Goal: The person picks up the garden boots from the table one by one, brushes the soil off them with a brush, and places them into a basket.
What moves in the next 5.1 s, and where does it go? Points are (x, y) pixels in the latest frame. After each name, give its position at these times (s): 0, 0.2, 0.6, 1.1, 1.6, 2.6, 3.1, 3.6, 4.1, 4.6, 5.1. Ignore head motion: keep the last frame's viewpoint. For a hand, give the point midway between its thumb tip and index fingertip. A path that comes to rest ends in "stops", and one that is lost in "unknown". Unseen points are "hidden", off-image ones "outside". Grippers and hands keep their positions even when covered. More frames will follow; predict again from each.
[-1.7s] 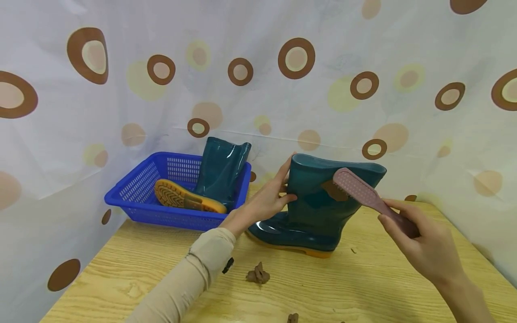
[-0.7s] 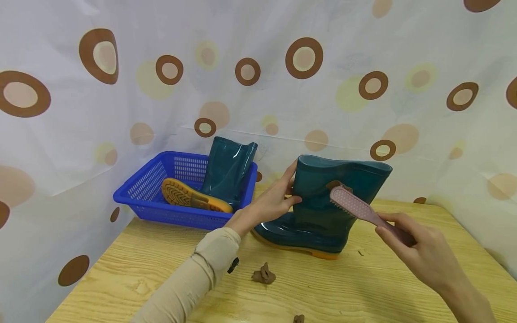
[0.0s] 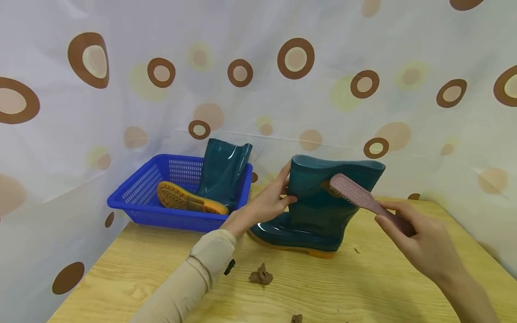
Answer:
dark teal rubber boot with yellow sole: (317, 209) (316, 209) (316, 208) (317, 208) (317, 208) (317, 207) (316, 207) (318, 207) (319, 205) (320, 201) (318, 177)
pink cleaning brush: (372, 204) (366, 208) (364, 216) (369, 212) (368, 206) (370, 214) (363, 223) (348, 247) (355, 241) (368, 239) (381, 232)
left hand: (302, 177) (301, 177) (302, 177) (302, 176) (302, 177) (302, 176) (302, 175) (302, 175) (304, 173) (303, 164) (299, 143)
right hand: (378, 212) (375, 217) (371, 223) (377, 220) (375, 215) (378, 224) (370, 232) (357, 250) (363, 246) (375, 245) (388, 239)

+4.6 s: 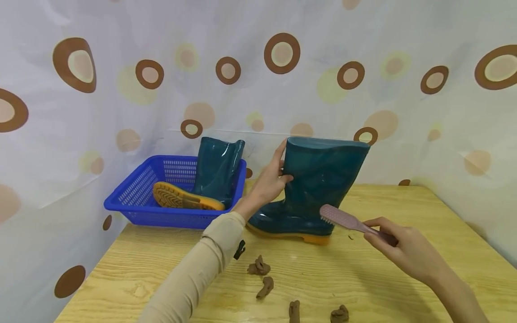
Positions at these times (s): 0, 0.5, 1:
dark teal rubber boot with yellow sole: (311, 192) (308, 169) hidden
pink cleaning brush: (358, 225) (370, 218) hidden
left hand: (294, 157) (289, 137) unknown
right hand: (365, 230) (377, 224) unknown

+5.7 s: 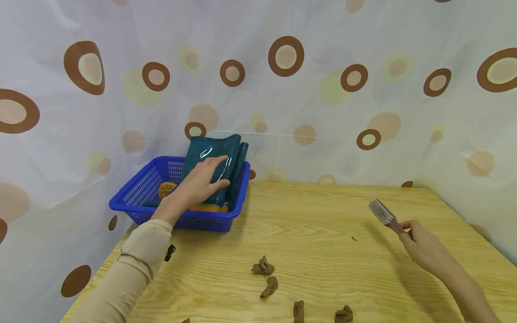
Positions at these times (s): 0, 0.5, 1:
pink cleaning brush: (394, 225) (391, 234) (390, 238)
right hand: (399, 224) (392, 231) (395, 236)

